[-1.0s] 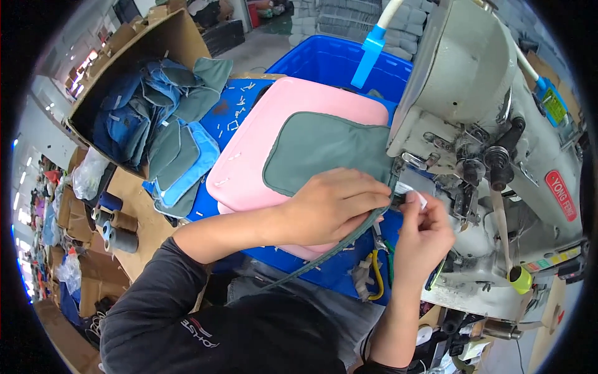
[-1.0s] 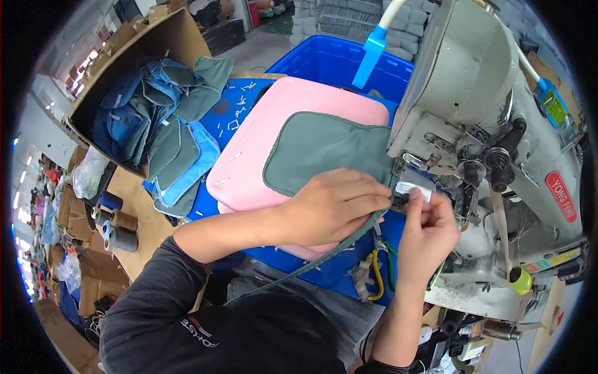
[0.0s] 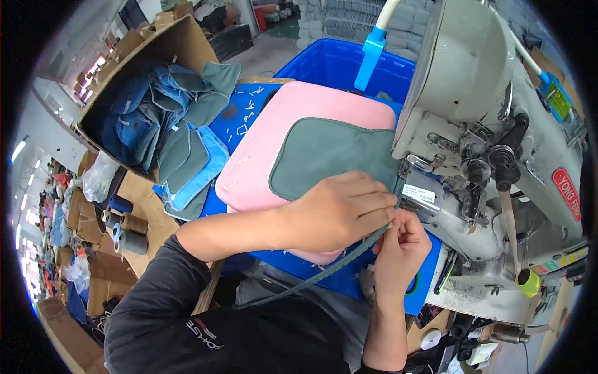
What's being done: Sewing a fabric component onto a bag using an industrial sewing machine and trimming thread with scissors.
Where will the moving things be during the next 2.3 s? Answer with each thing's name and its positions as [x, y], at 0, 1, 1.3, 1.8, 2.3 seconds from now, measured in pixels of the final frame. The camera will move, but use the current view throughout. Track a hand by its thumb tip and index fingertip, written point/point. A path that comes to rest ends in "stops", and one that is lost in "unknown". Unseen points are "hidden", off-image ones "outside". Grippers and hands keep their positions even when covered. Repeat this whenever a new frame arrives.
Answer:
gray-green fabric bag panel: [334, 165] [334, 167] [334, 165] [330, 178] [328, 202]
long gray-green fabric trim strip: [342, 262] [339, 250] [332, 247] [336, 254] [331, 245]
left hand: [368, 225]/[390, 212] [373, 212]/[392, 201] [367, 207]/[389, 196] [369, 214]/[388, 203] [371, 204]/[389, 197]
right hand: [390, 210]/[384, 214] [382, 210]/[377, 214] [378, 208]/[374, 211] [384, 209]/[381, 214] [392, 205]/[389, 212]

